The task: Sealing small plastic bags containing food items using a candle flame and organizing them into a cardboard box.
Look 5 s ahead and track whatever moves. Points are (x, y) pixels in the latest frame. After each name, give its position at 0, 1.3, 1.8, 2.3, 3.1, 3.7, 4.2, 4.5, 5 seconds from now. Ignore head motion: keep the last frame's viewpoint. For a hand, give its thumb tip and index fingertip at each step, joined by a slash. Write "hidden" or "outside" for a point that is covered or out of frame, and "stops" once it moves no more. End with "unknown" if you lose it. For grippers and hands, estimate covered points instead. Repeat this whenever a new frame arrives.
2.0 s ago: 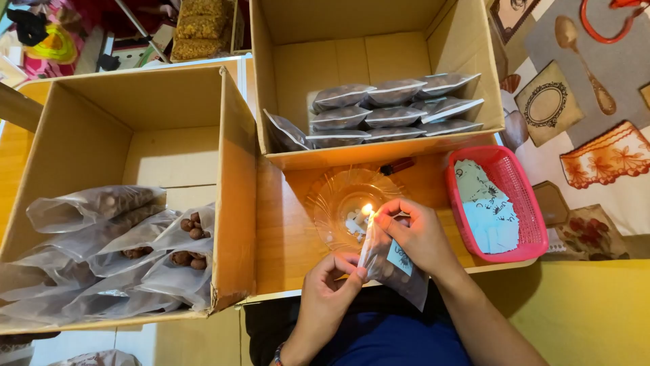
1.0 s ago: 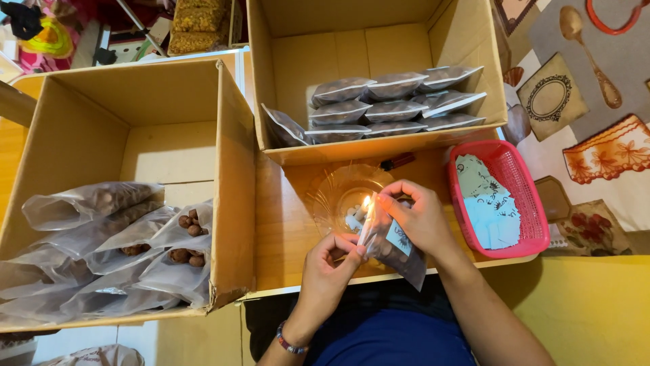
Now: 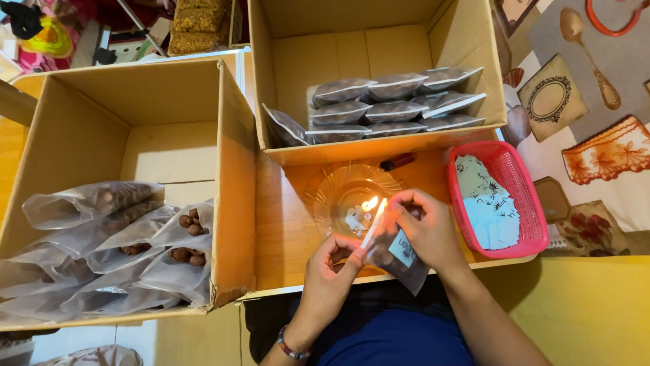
clear labeled bag of brown snacks: (394, 251) (336, 294) (341, 288) (346, 288) (345, 293) (356, 285) (361, 283) (368, 281) (370, 290)
left hand: (361, 251)/(361, 254) (321, 288)/(316, 290) (328, 284)/(321, 288) (335, 284)/(330, 286) (348, 288)/(343, 290) (345, 279)/(349, 275) (352, 278)/(350, 281) (354, 278)/(351, 282) (358, 287)/(355, 290)
right hand: (392, 210)/(391, 215) (367, 276)/(368, 275) (374, 273)/(373, 269) (371, 278)/(366, 273) (359, 286)/(354, 280) (366, 282)/(363, 265) (390, 270)/(393, 272) (385, 293)/(384, 248) (405, 276)/(407, 278)

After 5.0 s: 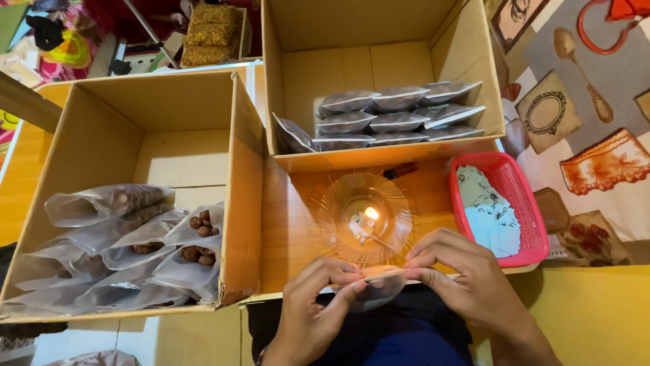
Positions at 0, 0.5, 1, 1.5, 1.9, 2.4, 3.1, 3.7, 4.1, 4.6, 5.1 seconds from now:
clear labeled bag of brown snacks: (374, 286) (368, 247) (358, 190) (315, 80) (293, 74) (305, 108) (309, 117) (306, 114) (305, 112) (296, 118) (296, 118)
left hand: (363, 282)/(359, 285) (334, 246)/(333, 252) (341, 200)/(320, 217) (302, 75)/(284, 95) (290, 69)/(272, 86) (305, 108)/(295, 112) (290, 121)/(298, 118) (287, 114)/(295, 114) (291, 111)/(298, 113) (234, 156)/(242, 147) (104, 222)/(109, 217)
right hand: (407, 273)/(409, 275) (353, 292)/(391, 215) (358, 226)/(360, 155) (352, 78)/(309, 45) (309, 52)/(271, 44) (288, 78)/(281, 87) (290, 96)/(291, 102) (286, 96)/(286, 102) (289, 93)/(289, 95) (277, 129)/(293, 127) (202, 218)/(211, 212)

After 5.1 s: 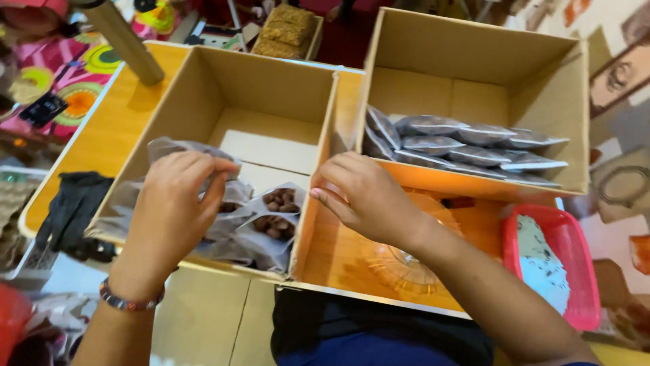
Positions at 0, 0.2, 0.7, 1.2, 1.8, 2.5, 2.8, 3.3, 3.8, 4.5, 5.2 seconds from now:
clear bag of brown snacks: (173, 148) (173, 148) (197, 160) (242, 153) (423, 282) (415, 278) (424, 284) (428, 286) (420, 277) (412, 278) (414, 288)
left hand: (224, 174)/(231, 171) (185, 164)/(185, 156) (193, 165)/(187, 163) (216, 128)/(215, 136) (445, 318)/(381, 207) (458, 320)/(439, 285) (464, 330)/(452, 294) (451, 328)/(436, 297) (442, 316)/(426, 288) (444, 310)/(419, 277) (432, 306)/(423, 279)
right hand: (313, 194)/(320, 191) (269, 190)/(271, 183) (221, 180)/(218, 154) (221, 175)/(232, 154) (423, 322)/(417, 265) (437, 330)/(422, 312) (439, 323)/(419, 297) (441, 329)/(417, 310) (433, 315)/(420, 306) (438, 304)/(410, 291) (447, 303)/(422, 267)

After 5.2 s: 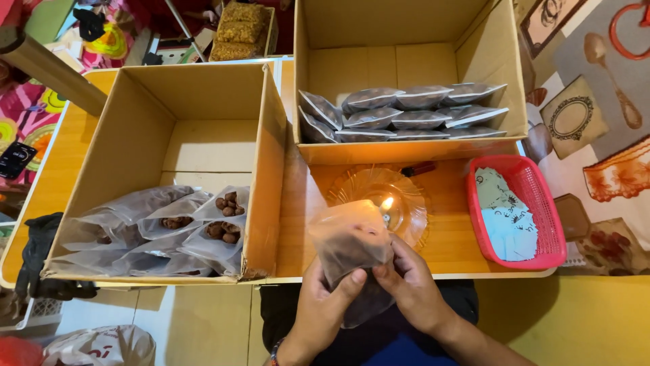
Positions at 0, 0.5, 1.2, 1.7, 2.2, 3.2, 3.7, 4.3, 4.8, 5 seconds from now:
clear bag of brown snacks: (353, 259) (357, 257) (367, 249) (371, 232) (357, 231) (359, 241) (349, 249) (335, 243) (333, 244) (340, 258)
left hand: (361, 273)/(359, 248) (354, 276)/(355, 266) (362, 282)/(359, 235) (365, 276)/(357, 267) (351, 271)/(351, 261) (350, 270)/(354, 245) (336, 261)/(340, 248) (345, 252)/(335, 233) (343, 255)/(326, 224) (352, 268)/(341, 242)
right hand: (376, 267)/(361, 238) (375, 287)/(369, 235) (361, 291)/(355, 274) (364, 282)/(371, 268) (364, 275)/(363, 258) (362, 279)/(354, 256) (371, 276)/(373, 280) (353, 295)/(354, 282) (367, 280)/(354, 287) (394, 271)/(378, 254)

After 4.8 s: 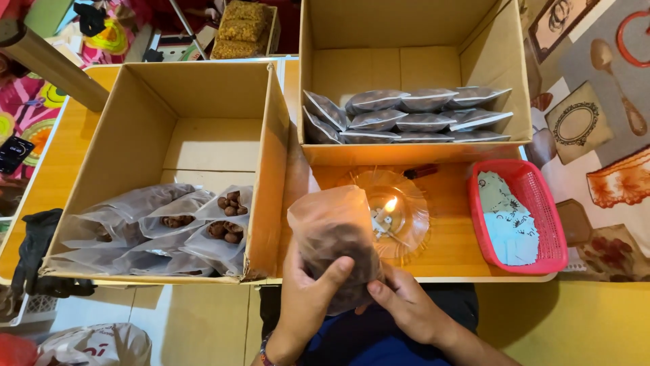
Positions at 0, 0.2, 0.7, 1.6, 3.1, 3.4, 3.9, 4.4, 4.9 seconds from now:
clear bag of brown snacks: (336, 247) (343, 261) (398, 297) (384, 282) (474, 270) (473, 267) (471, 266) (415, 275) (361, 260)
small light blue paper label: hidden hidden hidden hidden hidden hidden (562, 201) (474, 219) (378, 230)
left hand: (347, 259)/(329, 227) (356, 271)/(344, 245) (402, 315)/(396, 288) (384, 328)/(384, 274) (478, 300)/(470, 273) (476, 300)/(470, 273) (475, 303)/(465, 275) (420, 312)/(411, 274) (371, 293)/(361, 253)
right hand: (370, 284)/(357, 290) (398, 276)/(382, 257) (380, 258)/(362, 255) (443, 262)/(442, 269) (549, 232)/(520, 196) (542, 226)/(521, 213) (578, 208)/(575, 198) (492, 210)/(484, 203) (390, 222)/(385, 218)

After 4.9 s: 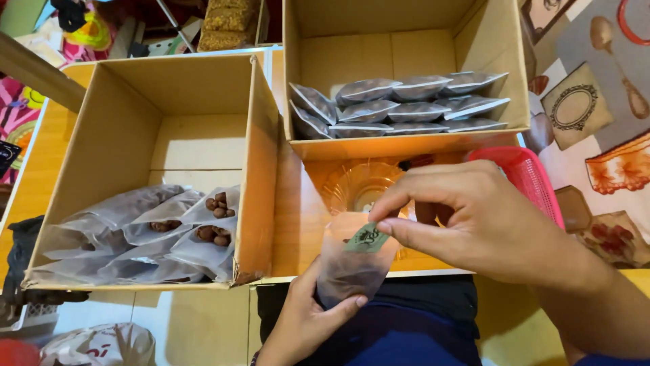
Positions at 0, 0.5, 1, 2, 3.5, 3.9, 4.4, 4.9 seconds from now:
clear bag of brown snacks: (354, 262) (343, 260) (338, 260) (330, 262) stops
small light blue paper label: (367, 239) (342, 254) (342, 270) (334, 267) (338, 277) (339, 277) (338, 278) (337, 287)
left hand: (365, 297)/(354, 255) (353, 294)/(346, 258) (351, 293)/(343, 257) (332, 280)/(333, 253) (331, 277)/(331, 247) (332, 277)/(330, 245) (327, 277)/(332, 253) (327, 284)/(333, 260)
right hand: (379, 230)/(374, 225) (344, 242)/(340, 243) (342, 266)/(353, 251) (333, 261)/(346, 259) (340, 260)/(347, 267) (340, 270)/(368, 260) (336, 269)/(350, 263) (334, 273)/(364, 264)

